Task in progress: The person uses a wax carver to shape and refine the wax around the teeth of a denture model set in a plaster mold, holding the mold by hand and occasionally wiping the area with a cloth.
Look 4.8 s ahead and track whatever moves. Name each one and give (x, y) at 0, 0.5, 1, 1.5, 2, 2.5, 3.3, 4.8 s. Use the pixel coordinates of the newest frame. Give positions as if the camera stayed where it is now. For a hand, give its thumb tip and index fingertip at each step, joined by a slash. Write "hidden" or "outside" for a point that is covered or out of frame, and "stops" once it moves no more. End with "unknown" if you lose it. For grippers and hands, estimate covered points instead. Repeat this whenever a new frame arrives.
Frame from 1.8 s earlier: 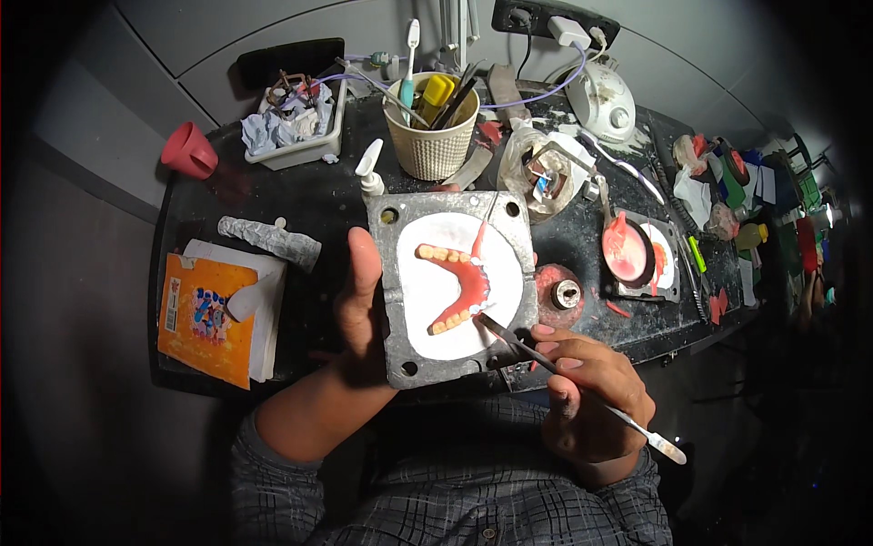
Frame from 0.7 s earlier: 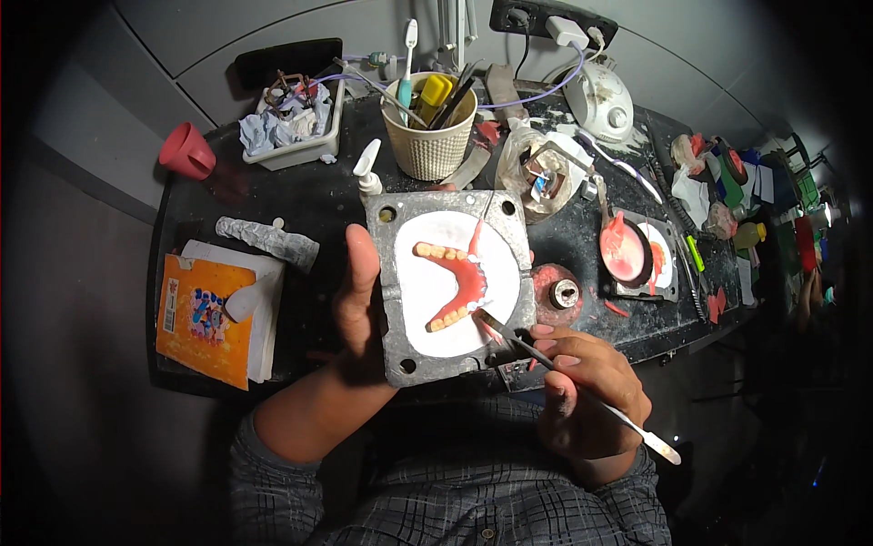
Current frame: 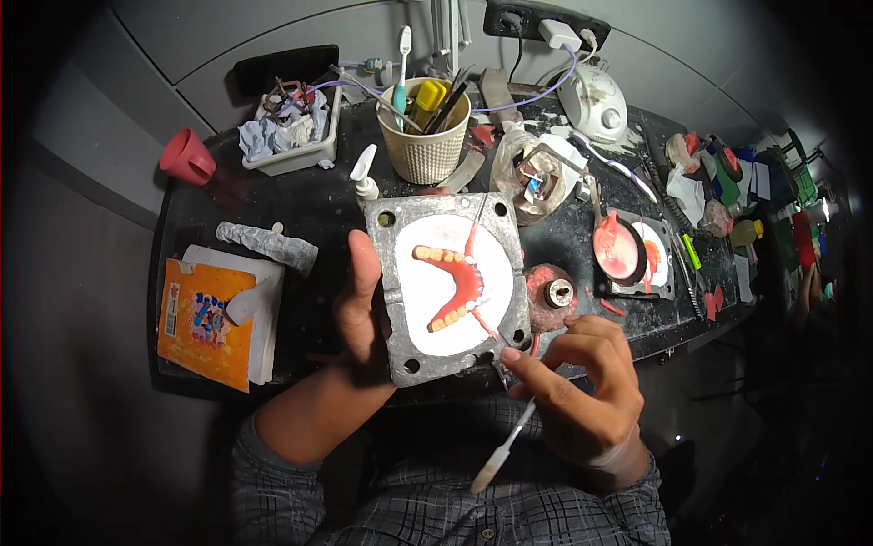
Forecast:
metal flask with plaster and wax denture: (447, 288) (451, 290) (449, 285) (435, 274) (435, 273) (435, 272) (439, 268) (451, 265)
metal wax carver: (531, 407) (519, 388) (568, 393) (687, 312) (678, 305) (679, 303) (647, 339) (563, 353)
left hand: (342, 230)/(448, 197) (339, 232)/(448, 201) (345, 222)/(457, 200) (339, 216)/(428, 192) (341, 214)/(434, 194) (340, 214)/(433, 194) (344, 218)/(423, 191) (371, 212)/(452, 205)
right hand: (521, 390)/(509, 354) (516, 376)/(499, 340) (537, 375)/(549, 331) (683, 310)/(690, 303) (669, 301)/(675, 293) (670, 297)/(676, 291) (614, 331)/(637, 325) (542, 342)/(546, 327)

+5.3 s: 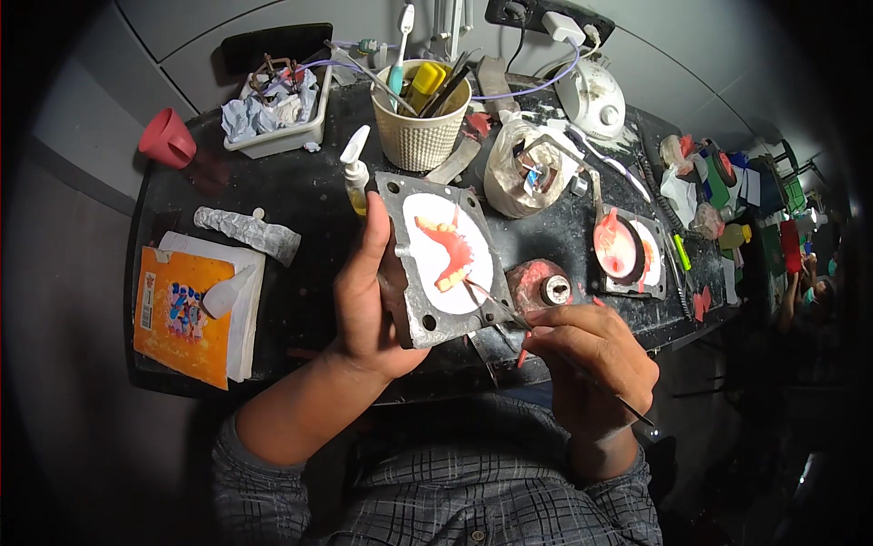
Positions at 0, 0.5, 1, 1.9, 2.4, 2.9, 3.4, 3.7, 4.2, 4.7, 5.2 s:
metal flask with plaster and wax denture: (443, 257) (443, 257) (442, 256) (427, 249) (390, 212) (373, 197) (360, 199) (350, 202) stops
metal wax carver: (561, 354) (563, 357) (568, 361) (586, 377) (597, 339) (584, 330) (597, 336) (591, 332) (587, 330) (571, 334) (568, 336)
left hand: (359, 197)/(445, 193) (354, 201)/(445, 194) (354, 196)/(443, 191) (340, 191)/(424, 185) (360, 148)/(429, 148) (339, 133)/(409, 133) (319, 148)/(389, 142) (307, 156)/(378, 151) (306, 159)/(377, 151) (306, 157)/(380, 156) (311, 160)/(389, 155)
right hand: (538, 343)/(541, 325) (545, 348)/(546, 332) (550, 351)/(550, 336) (552, 364)/(560, 343) (578, 342)/(588, 330) (574, 339)/(583, 325) (578, 339)/(591, 314) (574, 337)/(592, 315) (573, 323)/(588, 316) (554, 330)/(572, 319) (549, 332)/(570, 320)

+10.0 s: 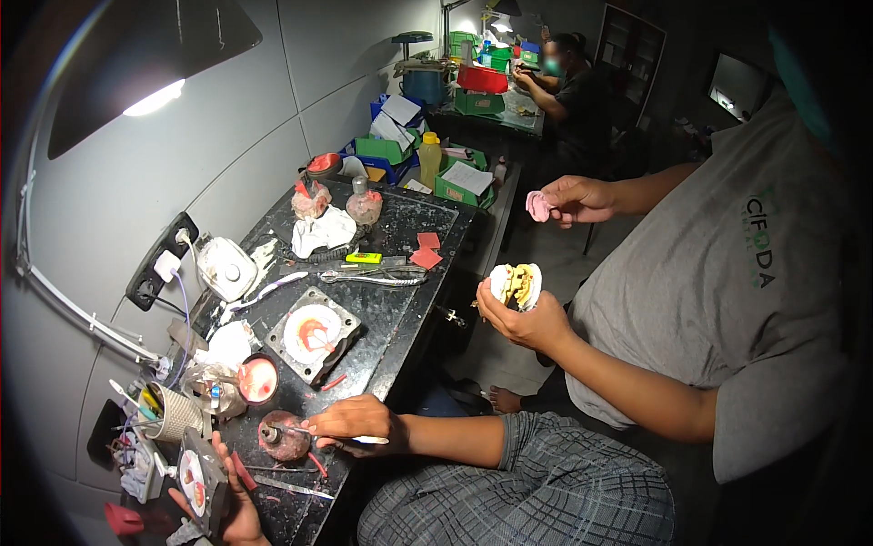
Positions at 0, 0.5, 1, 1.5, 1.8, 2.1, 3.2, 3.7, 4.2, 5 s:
metal flask with plaster and wax denture: (198, 483) (211, 476) (217, 479) (226, 482) stops
metal wax carver: (329, 435) (350, 426) (348, 433) (323, 441) (299, 472) (298, 470) (297, 463) (338, 366) (326, 363) (323, 397)
left hand: (169, 481)/(192, 439) (171, 484)/(199, 433) (174, 495)/(198, 433) (185, 502)/(210, 436) (187, 503)/(213, 438) (186, 504)/(214, 440) (183, 504)/(214, 439) stops
right hand: (321, 445)/(314, 430) (331, 438)/(328, 423) (331, 442)/(328, 427) (319, 450)/(311, 441) (306, 483)/(292, 469) (300, 481)/(286, 466) (299, 466)/(292, 458) (334, 371)/(326, 363) (320, 367)/(317, 362) (311, 405)/(312, 398)

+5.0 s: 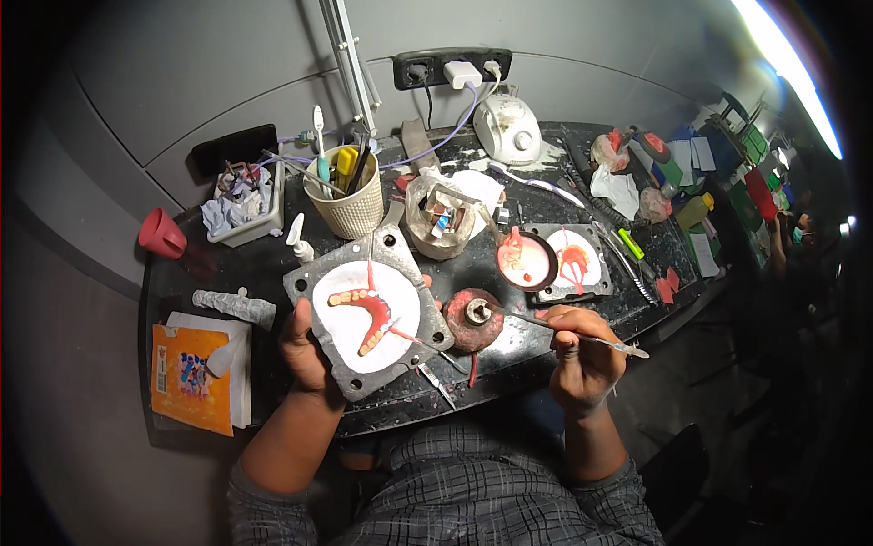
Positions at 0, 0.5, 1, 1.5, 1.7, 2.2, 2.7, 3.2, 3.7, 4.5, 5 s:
metal wax carver: (570, 333) (514, 356) (502, 359) (507, 359) (503, 357) (503, 356) (581, 336) (564, 330) (515, 358) (504, 378) (498, 379)
right hand: (552, 328)/(555, 322) (528, 360)/(518, 348) (501, 362)/(491, 350) (517, 361)/(508, 353) (503, 358)/(495, 353) (504, 358)/(493, 346) (578, 336)/(569, 325) (569, 333)/(562, 321) (535, 361)/(522, 349) (499, 388)/(502, 372) (489, 384)/(495, 373)

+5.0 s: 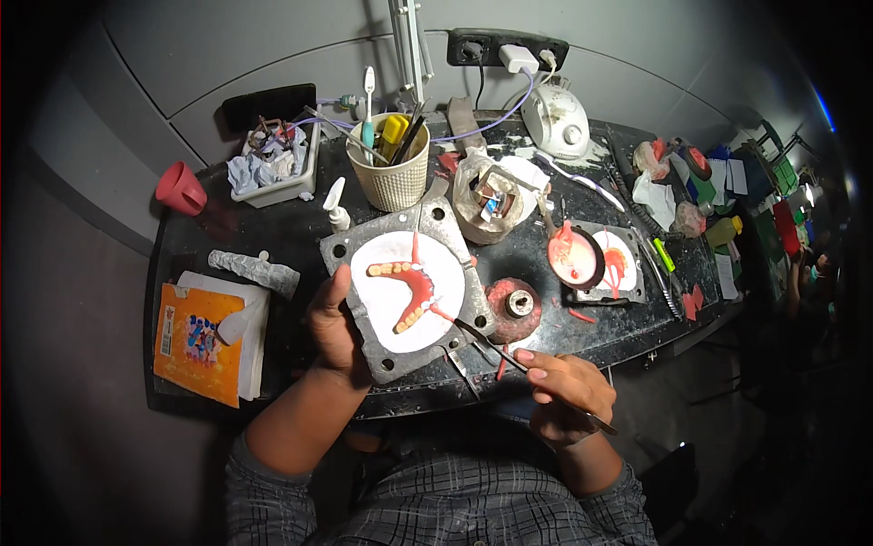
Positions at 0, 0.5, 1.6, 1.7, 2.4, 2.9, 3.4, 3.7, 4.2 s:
metal wax carver: (535, 375) (540, 376) (613, 340) (613, 340) (564, 360) (535, 348) (550, 352) (610, 336) (604, 341)
right hand: (524, 380)/(533, 369) (530, 380)/(537, 369) (617, 341)/(611, 327) (616, 341)/(610, 326) (575, 367)/(560, 347) (543, 352)/(529, 335) (571, 358)/(554, 342) (618, 340)/(609, 325) (609, 347)/(602, 332)

